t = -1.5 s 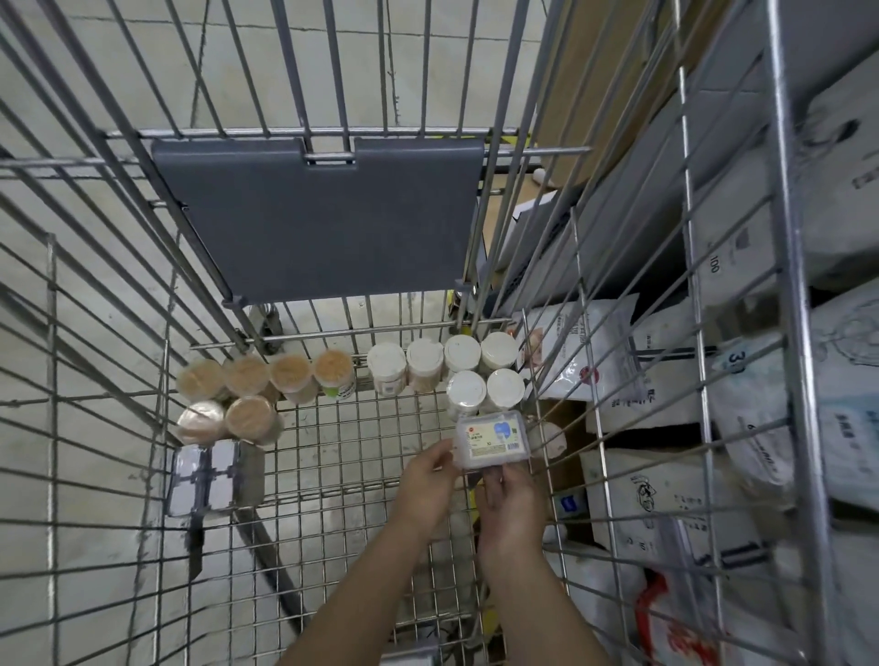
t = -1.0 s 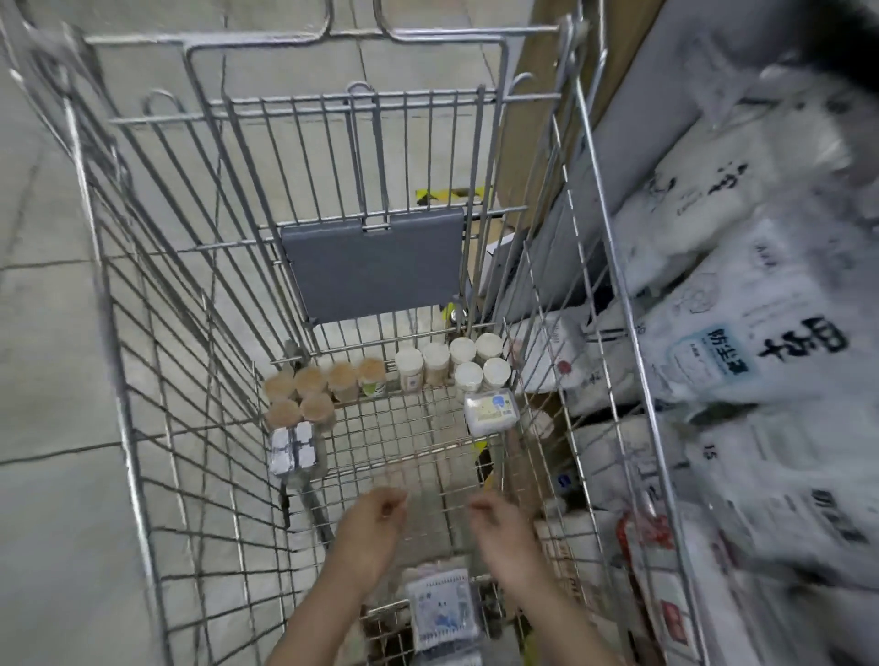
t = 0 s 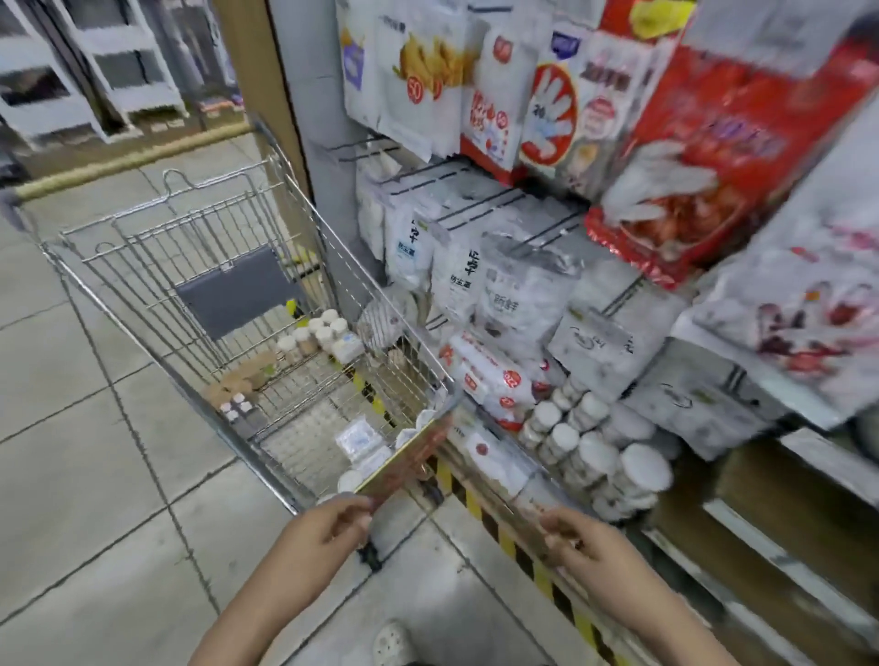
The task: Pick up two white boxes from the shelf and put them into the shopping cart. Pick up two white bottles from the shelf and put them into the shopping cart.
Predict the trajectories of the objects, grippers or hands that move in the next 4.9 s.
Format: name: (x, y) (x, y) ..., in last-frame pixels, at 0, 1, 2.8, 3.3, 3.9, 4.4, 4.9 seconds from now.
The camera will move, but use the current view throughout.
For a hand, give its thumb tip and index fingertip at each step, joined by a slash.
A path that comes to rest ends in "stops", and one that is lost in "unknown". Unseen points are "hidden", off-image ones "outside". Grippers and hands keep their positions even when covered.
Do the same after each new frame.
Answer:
white-lidded toothpick bottle: hidden hidden outside outside outside (355, 535) (260, 400)
white-lidded toothpick bottle with label: hidden hidden outside hidden outside (500, 497) (351, 359)
left hand: (367, 521)/(380, 512) outside outside outside outside/(783, 530) (389, 536)/(346, 495) (285, 417)/(251, 399)
right hand: (542, 530)/(529, 517) outside outside unknown

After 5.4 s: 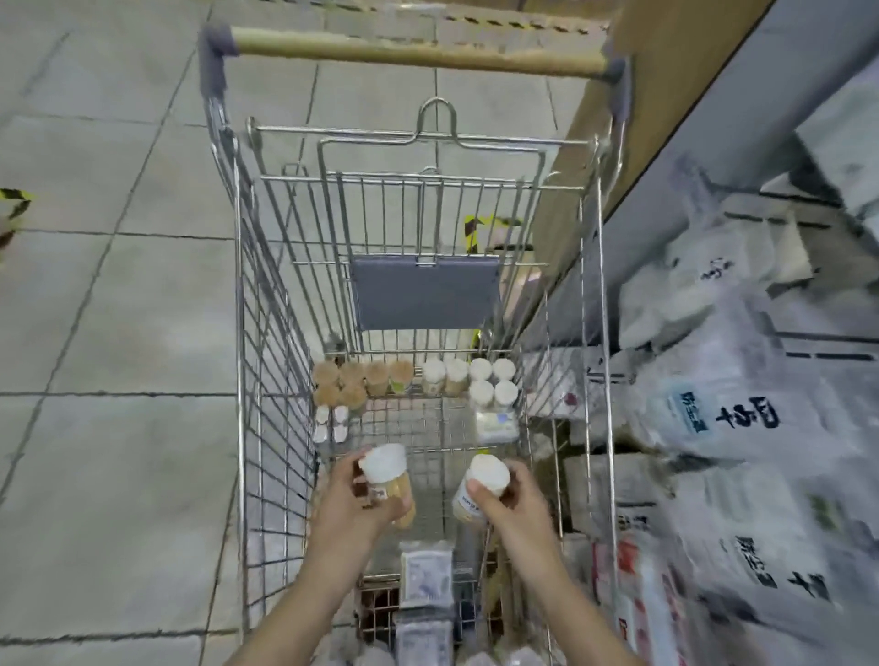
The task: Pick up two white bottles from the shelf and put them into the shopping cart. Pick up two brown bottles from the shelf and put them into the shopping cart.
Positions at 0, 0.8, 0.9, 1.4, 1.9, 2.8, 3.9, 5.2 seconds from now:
white-lidded toothpick bottle: (389, 482) (421, 408) (424, 401) (434, 394) stops
white-lidded toothpick bottle with label: (481, 488) (456, 403) stops
left hand: (406, 506)/(379, 449) (435, 426)/(420, 395) (437, 419)/(422, 388) (447, 402)/(434, 381) (438, 405)/(427, 386) (391, 514)/(398, 485) unknown
right hand: (466, 487)/(481, 465) (447, 413)/(456, 385) (448, 412)/(457, 388) (450, 410)/(466, 387) (451, 414)/(469, 388) (442, 538)/(450, 499) unknown

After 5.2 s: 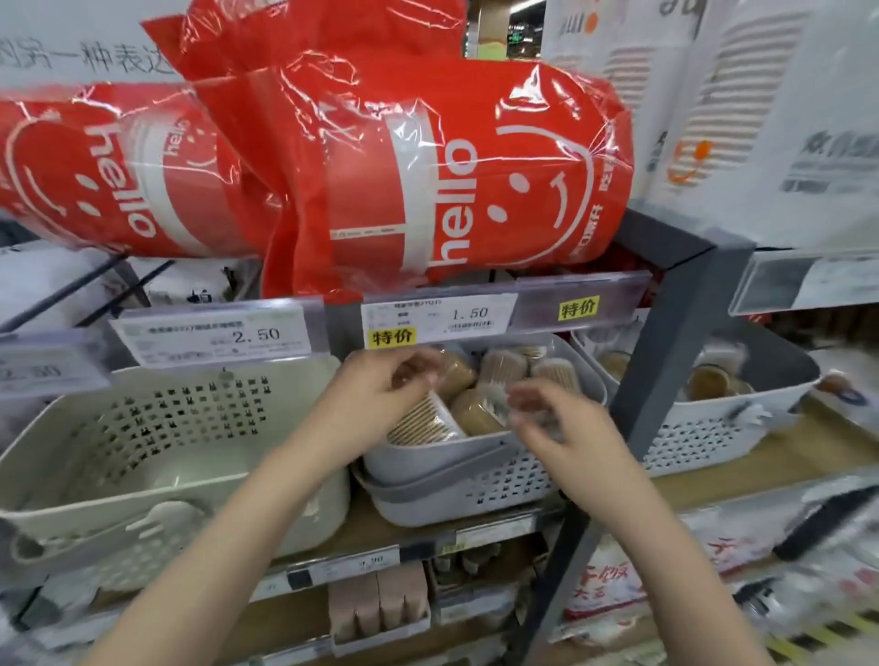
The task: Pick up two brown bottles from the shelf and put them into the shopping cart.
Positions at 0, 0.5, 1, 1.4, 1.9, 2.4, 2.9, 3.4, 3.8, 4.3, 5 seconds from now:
brown toothpick bottle: (450, 373) (461, 369) (456, 353) (434, 368) (306, 576) outside hidden hidden hidden hidden outside
brown toothpick bottle with label: (477, 412) (473, 409) (476, 396) (507, 387) (465, 556) outside hidden hidden hidden outside outside
left hand: (437, 374)/(451, 367) (475, 351)/(464, 349) (469, 363)/(450, 339) (436, 353)/(439, 322) (322, 559)/(327, 526) outside unknown
right hand: (505, 412)/(493, 385) (473, 418)/(478, 404) (473, 417)/(484, 392) (489, 407)/(507, 361) (433, 592)/(456, 518) outside unknown

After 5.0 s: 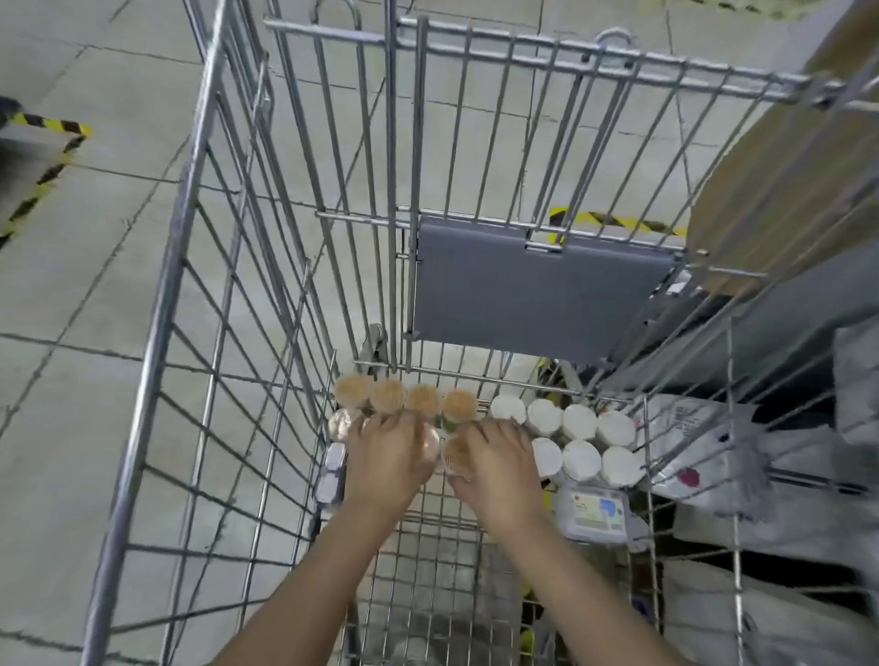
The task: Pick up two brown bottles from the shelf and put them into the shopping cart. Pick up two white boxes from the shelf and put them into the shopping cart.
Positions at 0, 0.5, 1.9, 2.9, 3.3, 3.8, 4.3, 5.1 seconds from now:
left hand: (441, 443)/(425, 420) (427, 488)/(409, 432) outside/(396, 590) unknown
right hand: (448, 500)/(457, 445) (441, 478)/(470, 433) outside/(500, 623) unknown

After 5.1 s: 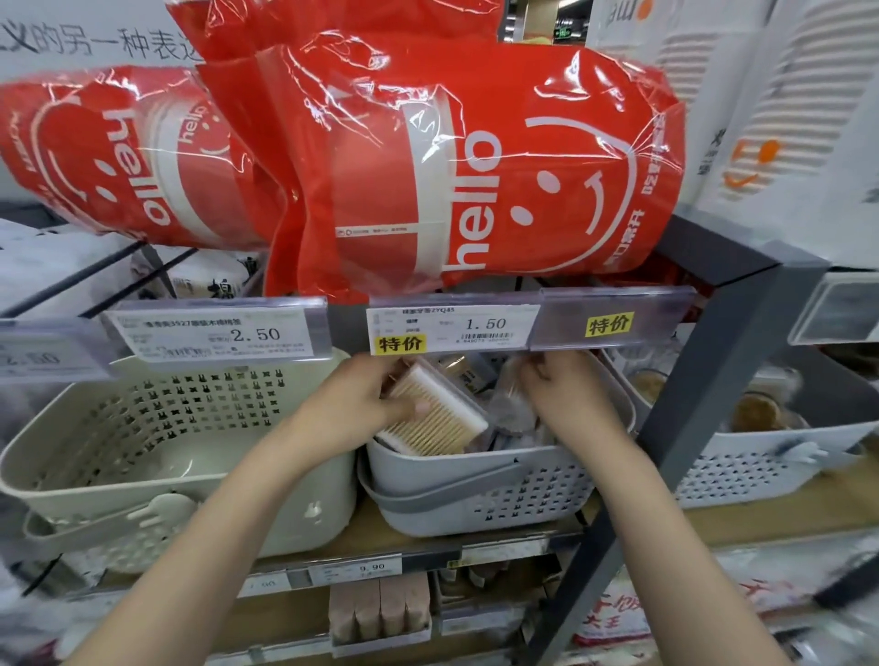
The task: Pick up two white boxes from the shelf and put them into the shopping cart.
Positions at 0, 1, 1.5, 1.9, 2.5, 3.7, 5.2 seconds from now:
flat pack of cotton swabs: (431, 412) (293, 430) outside hidden hidden outside outside
flat pack of cotton swabs: (516, 395) (513, 425) outside outside hidden outside outside
left hand: (435, 403)/(428, 365) (268, 428)/(248, 399) outside unknown
right hand: (526, 357)/(520, 364) (519, 439)/(520, 416) outside outside unknown

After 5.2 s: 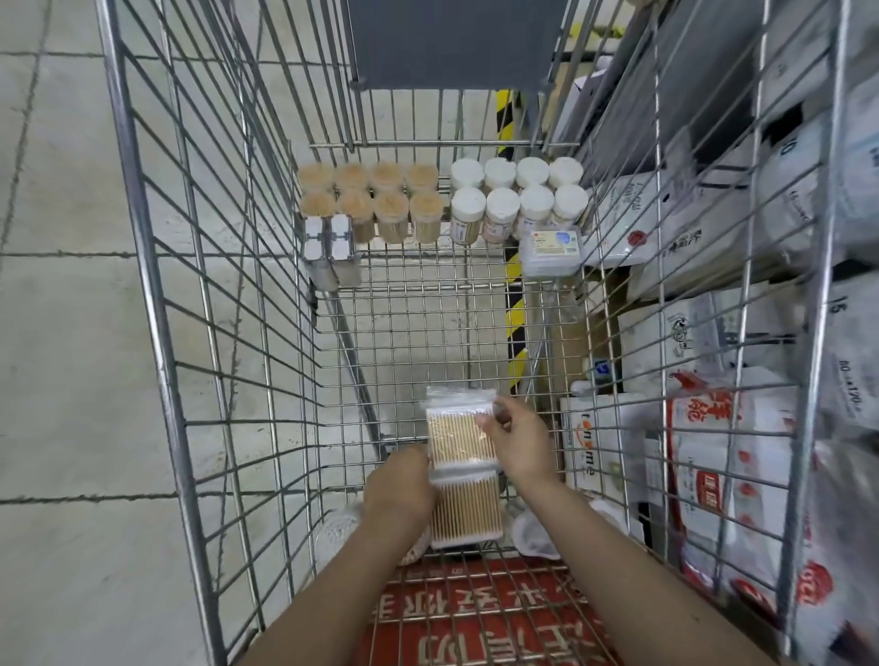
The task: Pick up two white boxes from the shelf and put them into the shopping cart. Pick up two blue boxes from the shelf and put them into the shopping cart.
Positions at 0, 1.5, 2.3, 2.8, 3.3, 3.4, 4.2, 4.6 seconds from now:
left hand: (436, 486)/(432, 469) (443, 453)/(430, 456) (427, 475)/(422, 480) outside unknown
right hand: (478, 413)/(491, 388) (466, 474)/(475, 425) (512, 488)/(508, 466) outside unknown

